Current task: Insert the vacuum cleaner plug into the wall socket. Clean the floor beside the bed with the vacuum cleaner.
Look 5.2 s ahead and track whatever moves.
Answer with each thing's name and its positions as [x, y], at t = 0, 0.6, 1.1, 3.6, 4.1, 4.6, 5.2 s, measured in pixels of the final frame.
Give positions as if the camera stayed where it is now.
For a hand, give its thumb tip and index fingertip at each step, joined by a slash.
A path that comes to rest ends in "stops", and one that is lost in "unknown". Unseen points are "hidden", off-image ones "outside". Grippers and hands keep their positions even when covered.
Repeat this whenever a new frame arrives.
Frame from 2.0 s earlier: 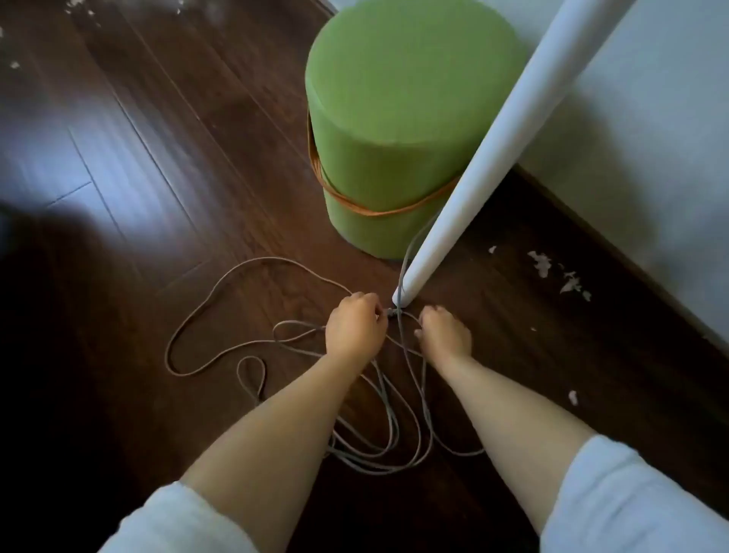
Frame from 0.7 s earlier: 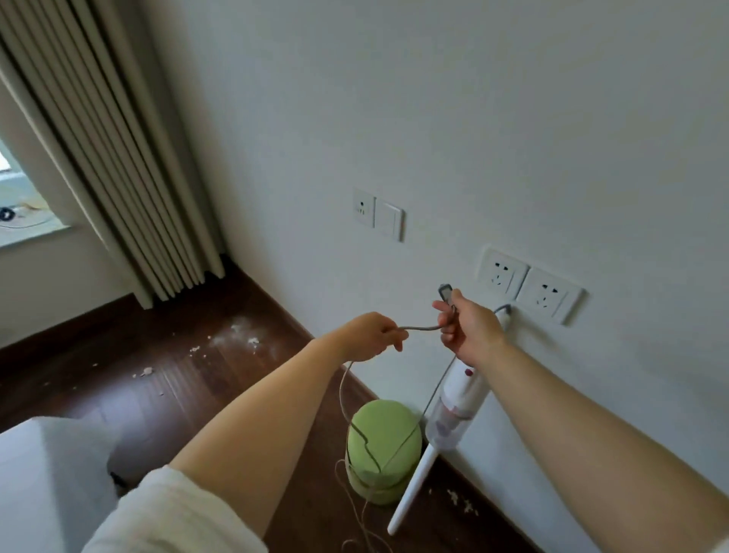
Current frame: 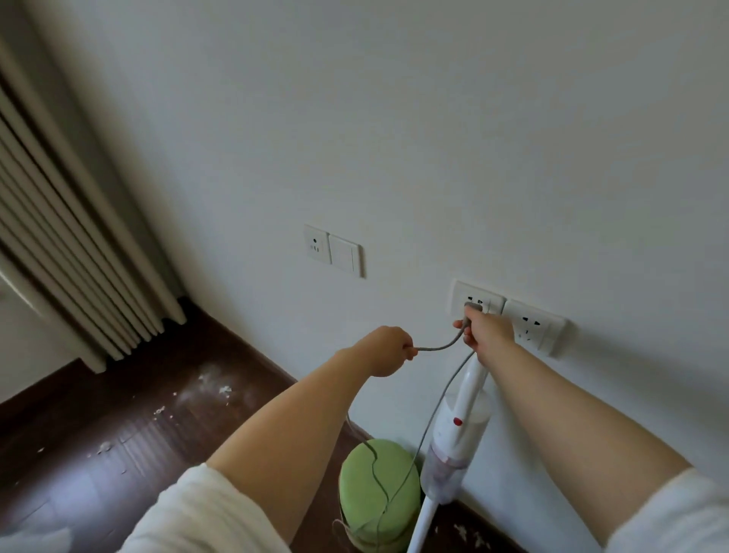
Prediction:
right hand: [468, 312]/[465, 323] [468, 308]/[464, 314] [475, 307]/[473, 301] unknown

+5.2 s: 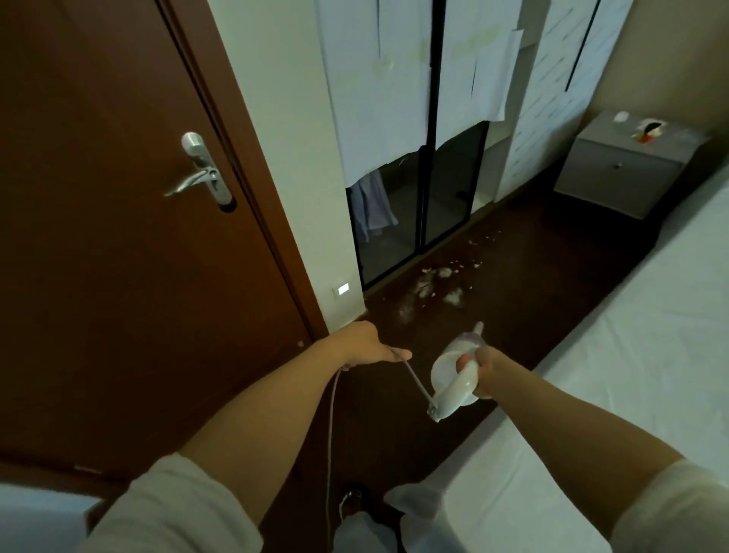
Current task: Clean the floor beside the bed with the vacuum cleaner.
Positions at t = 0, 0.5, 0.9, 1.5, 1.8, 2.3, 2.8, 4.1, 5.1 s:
white stick vacuum cleaner: [456, 371] [435, 288] [472, 254] [553, 190] [566, 170] [587, 158] [600, 154] [605, 117] [637, 101]
grey power cord with plug: [401, 358] [390, 275] [427, 231] [524, 173] [547, 153] [573, 144] [595, 135] [594, 125] [647, 117]
left hand: [409, 354]/[374, 350] [385, 278]/[384, 276] [421, 230]/[423, 234] [518, 174]/[518, 176] [549, 153]/[537, 159] [573, 142]/[563, 149] [594, 137]/[587, 136] [593, 124]/[586, 132] [653, 114]/[641, 126]
right hand: [462, 352]/[457, 363] [441, 279]/[437, 296] [478, 244]/[472, 255] [553, 188]/[551, 193] [570, 166]/[568, 173] [590, 153]/[588, 162] [604, 150]/[602, 159] [610, 109]/[604, 116] [640, 95]/[634, 101]

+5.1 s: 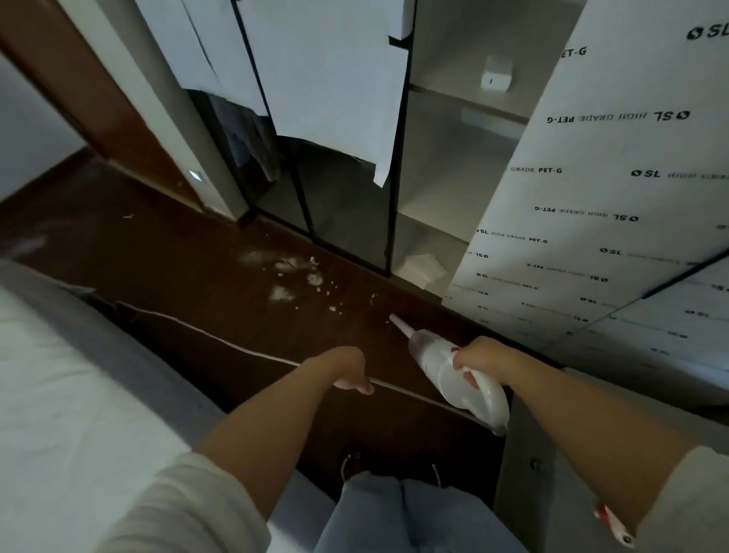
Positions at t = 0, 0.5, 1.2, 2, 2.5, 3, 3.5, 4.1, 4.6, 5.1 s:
white stick vacuum cleaner: [445, 366] [468, 386] [441, 350] [446, 297] [464, 288] [431, 330] [452, 353] [431, 328] [443, 288] [442, 267]
grey power cord with plug: [380, 383] [404, 415] [382, 373] [391, 329] [420, 333] [398, 384] [418, 391] [389, 371] [404, 318] [414, 304]
left hand: [372, 386]/[357, 376] [397, 420]/[383, 405] [374, 378]/[365, 369] [383, 334]/[374, 331] [416, 338]/[403, 338] [394, 394]/[383, 388] [413, 395]/[401, 417] [386, 375]/[375, 389] [402, 321]/[389, 334] [412, 307]/[401, 319]
right hand: [454, 364]/[459, 366] [480, 378]/[479, 375] [449, 348]/[453, 342] [452, 298]/[453, 296] [475, 287]/[466, 283] [443, 327]/[439, 322] [460, 334]/[461, 334] [438, 322]/[441, 320] [447, 278]/[448, 283] [447, 256]/[445, 258]

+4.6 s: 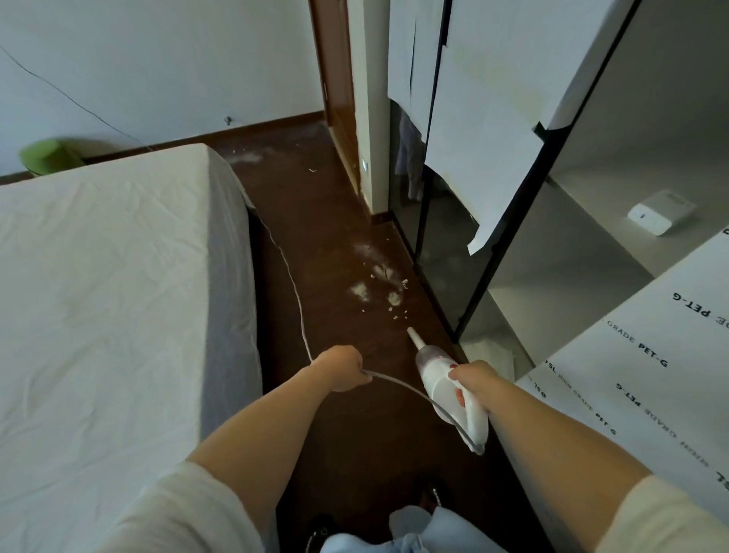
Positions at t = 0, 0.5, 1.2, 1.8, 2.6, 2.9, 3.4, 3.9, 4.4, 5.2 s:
white stick vacuum cleaner: [442, 381] [457, 362] [460, 357] [443, 347] [428, 344] [420, 339] [387, 334] [383, 337] [425, 332] [448, 318]
grey power cord with plug: [376, 374] [397, 371] [398, 358] [376, 360] [365, 354] [357, 350] [329, 348] [323, 333] [364, 330] [396, 320]
left hand: [370, 374]/[355, 376] [389, 371]/[376, 373] [391, 361]/[377, 363] [371, 361]/[359, 363] [359, 356]/[349, 357] [351, 352]/[340, 354] [323, 350]/[314, 353] [318, 334]/[310, 337] [360, 330]/[350, 333] [392, 322]/[382, 328]
right hand: [450, 374]/[453, 380] [467, 355]/[470, 357] [468, 349]/[469, 349] [446, 347]/[450, 346] [432, 342]/[439, 340] [422, 338]/[430, 336] [391, 335]/[399, 331] [389, 329]/[393, 328] [433, 323]/[439, 322] [456, 311]/[458, 308]

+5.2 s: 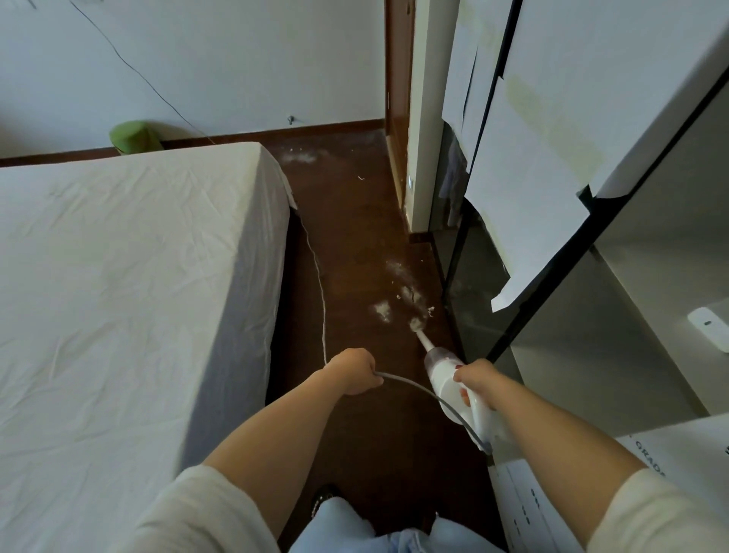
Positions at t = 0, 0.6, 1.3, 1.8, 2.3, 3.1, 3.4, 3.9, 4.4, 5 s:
white stick vacuum cleaner: [449, 381] [456, 373] [424, 369] [442, 366] [439, 361] [456, 358] [475, 361] [445, 361] [432, 351] [405, 341]
grey power cord with plug: [386, 375] [379, 371] [362, 366] [372, 358] [380, 356] [395, 353] [401, 363] [384, 370] [354, 357] [350, 338]
left hand: [380, 377]/[370, 380] [373, 373]/[364, 374] [356, 368]/[347, 370] [367, 360]/[359, 362] [375, 358]/[366, 359] [389, 360]/[380, 362] [396, 368]/[386, 369] [378, 373]/[370, 374] [346, 357]/[341, 360] [342, 339]/[338, 342]
right hand: [459, 376]/[464, 371] [464, 367]/[470, 365] [434, 365]/[439, 365] [452, 360]/[454, 359] [450, 356]/[454, 356] [470, 348]/[470, 357] [484, 355]/[487, 358] [459, 359]/[459, 362] [437, 345]/[446, 352] [418, 337]/[418, 344]

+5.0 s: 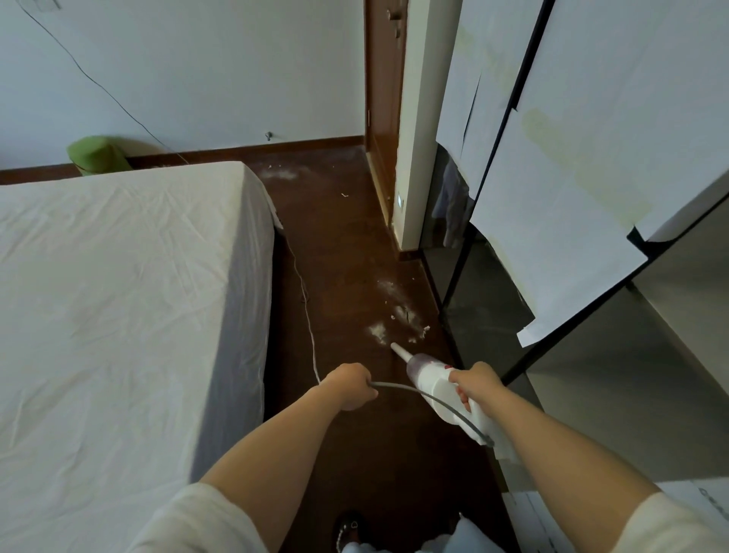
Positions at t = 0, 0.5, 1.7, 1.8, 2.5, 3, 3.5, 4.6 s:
white stick vacuum cleaner: [439, 383] [478, 374] [482, 370] [479, 369] [434, 375] [446, 370] [403, 375] [403, 361]
grey power cord with plug: [382, 384] [407, 384] [412, 384] [412, 385] [379, 381] [376, 386] [351, 377] [352, 362]
left hand: [376, 387]/[368, 389] [402, 387]/[393, 392] [406, 385]/[396, 390] [407, 386]/[396, 390] [375, 387]/[366, 391] [371, 389]/[363, 394] [345, 382]/[338, 385] [346, 367]/[340, 370]
right hand: [452, 378]/[453, 387] [487, 365]/[493, 371] [489, 357]/[493, 368] [484, 355]/[491, 365] [448, 366]/[449, 375] [453, 361]/[455, 373] [416, 367]/[416, 373] [415, 353]/[414, 361]

